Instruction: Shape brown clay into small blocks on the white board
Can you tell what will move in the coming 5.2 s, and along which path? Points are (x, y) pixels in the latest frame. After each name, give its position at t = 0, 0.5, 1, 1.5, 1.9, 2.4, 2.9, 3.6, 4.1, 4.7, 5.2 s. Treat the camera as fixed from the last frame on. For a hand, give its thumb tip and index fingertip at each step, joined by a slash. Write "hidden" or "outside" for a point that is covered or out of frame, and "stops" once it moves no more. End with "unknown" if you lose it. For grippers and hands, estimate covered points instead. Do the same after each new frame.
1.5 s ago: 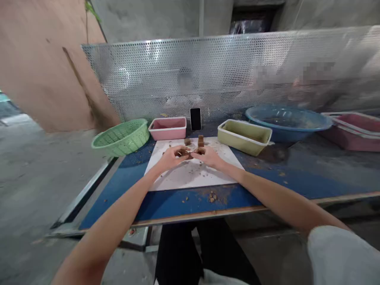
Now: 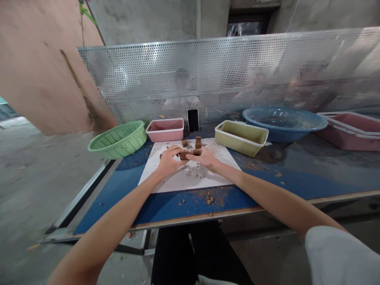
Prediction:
brown clay block: (183, 156) (185, 155) (184, 155) (186, 156) (186, 157) (186, 157) (186, 156) (188, 158) (186, 161) stops
left hand: (189, 159)/(188, 153) (189, 157)/(188, 151) (191, 160)/(188, 150) (193, 164)/(189, 151) (193, 163)/(190, 155) (192, 163)/(190, 156) (192, 163)/(189, 154) (193, 167)/(192, 157) (189, 171)/(191, 163) (189, 173)/(192, 165) (189, 174)/(190, 167)
right hand: (185, 156)/(189, 159) (187, 151)/(189, 156) (187, 154)/(189, 157) (191, 147)/(193, 153) (190, 150)/(192, 153) (188, 153)/(192, 157) (190, 152)/(194, 155) (191, 150)/(195, 154) (190, 160)/(186, 157) (188, 162)/(187, 160) (185, 166)/(184, 164)

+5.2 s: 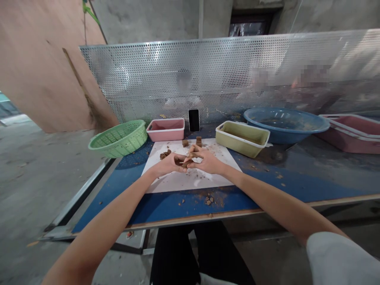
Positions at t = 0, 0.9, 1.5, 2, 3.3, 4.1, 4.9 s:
brown clay block: (187, 164) (184, 158) (183, 157) (182, 158) hidden hidden (184, 161)
small clay-smeared metal blade: hidden (177, 156) (177, 155) (176, 155) (141, 140) (144, 141) (166, 152)
left hand: (189, 174)/(191, 168) (189, 165)/(187, 160) (189, 164)/(187, 158) (188, 164)/(188, 157) (147, 139)/(144, 136) (149, 141)/(147, 138) (174, 152)/(180, 151)
right hand: (185, 166)/(184, 164) (191, 161)/(179, 152) (192, 161)/(180, 153) (191, 160)/(180, 154) (161, 159)/(169, 145) (163, 156)/(168, 144) (182, 162)/(187, 160)

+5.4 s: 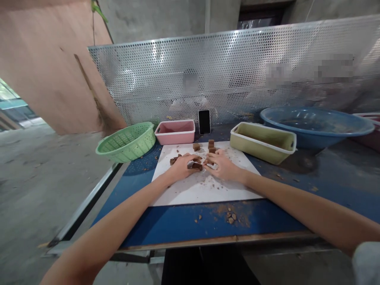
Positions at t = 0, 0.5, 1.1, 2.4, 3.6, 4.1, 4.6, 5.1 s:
left hand: (200, 170)/(201, 161) (201, 171)/(201, 161) (200, 172)/(198, 157) (199, 169)/(195, 157) (196, 162)/(199, 160) (199, 171)/(198, 166) stops
right hand: (203, 166)/(205, 169) (205, 168)/(207, 172) (205, 164)/(206, 164) (198, 169)/(198, 167) (205, 164)/(200, 166) (202, 170)/(202, 169) (203, 171)/(211, 178) (201, 172)/(201, 174)

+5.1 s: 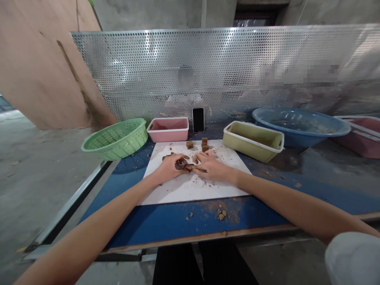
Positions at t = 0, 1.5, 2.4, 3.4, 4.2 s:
left hand: (191, 172)/(189, 162) (179, 169)/(188, 160) (178, 169)/(188, 161) (185, 170)/(188, 161) (183, 168)/(189, 169)
right hand: (193, 170)/(193, 172) (192, 167)/(185, 166) (195, 167)/(200, 174) (197, 170)/(197, 171) (193, 165)/(197, 168)

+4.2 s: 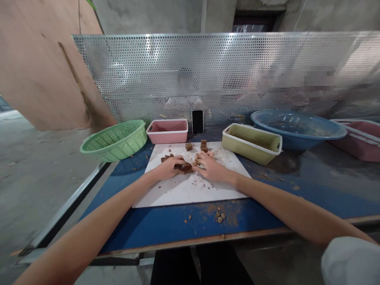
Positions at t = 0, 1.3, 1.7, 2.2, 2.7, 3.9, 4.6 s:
left hand: (182, 171)/(188, 171) (192, 173)/(190, 171) (192, 173)/(191, 170) (192, 174)/(191, 170) (191, 174)/(191, 170) (191, 174)/(190, 169) (187, 174)/(186, 168)

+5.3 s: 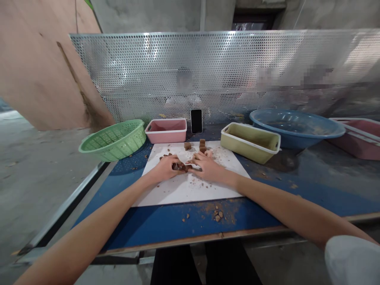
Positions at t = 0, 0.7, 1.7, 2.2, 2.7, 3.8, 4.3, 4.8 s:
small clay-smeared metal blade: (178, 166) (177, 166) (164, 152) (164, 151) (165, 152) (164, 152) (165, 155) (179, 168)
left hand: (186, 172)/(184, 169) (187, 172)/(184, 170) (167, 151)/(172, 146) (166, 152)/(171, 148) (166, 154)/(171, 149) (165, 154)/(171, 150) (169, 153)/(174, 152) (188, 171)/(187, 169)
right hand: (188, 170)/(187, 166) (189, 173)/(187, 173) (185, 173)/(184, 158) (173, 185)/(177, 162) (174, 183)/(184, 157) (176, 183)/(181, 166) (180, 181)/(183, 168) (188, 169)/(188, 167)

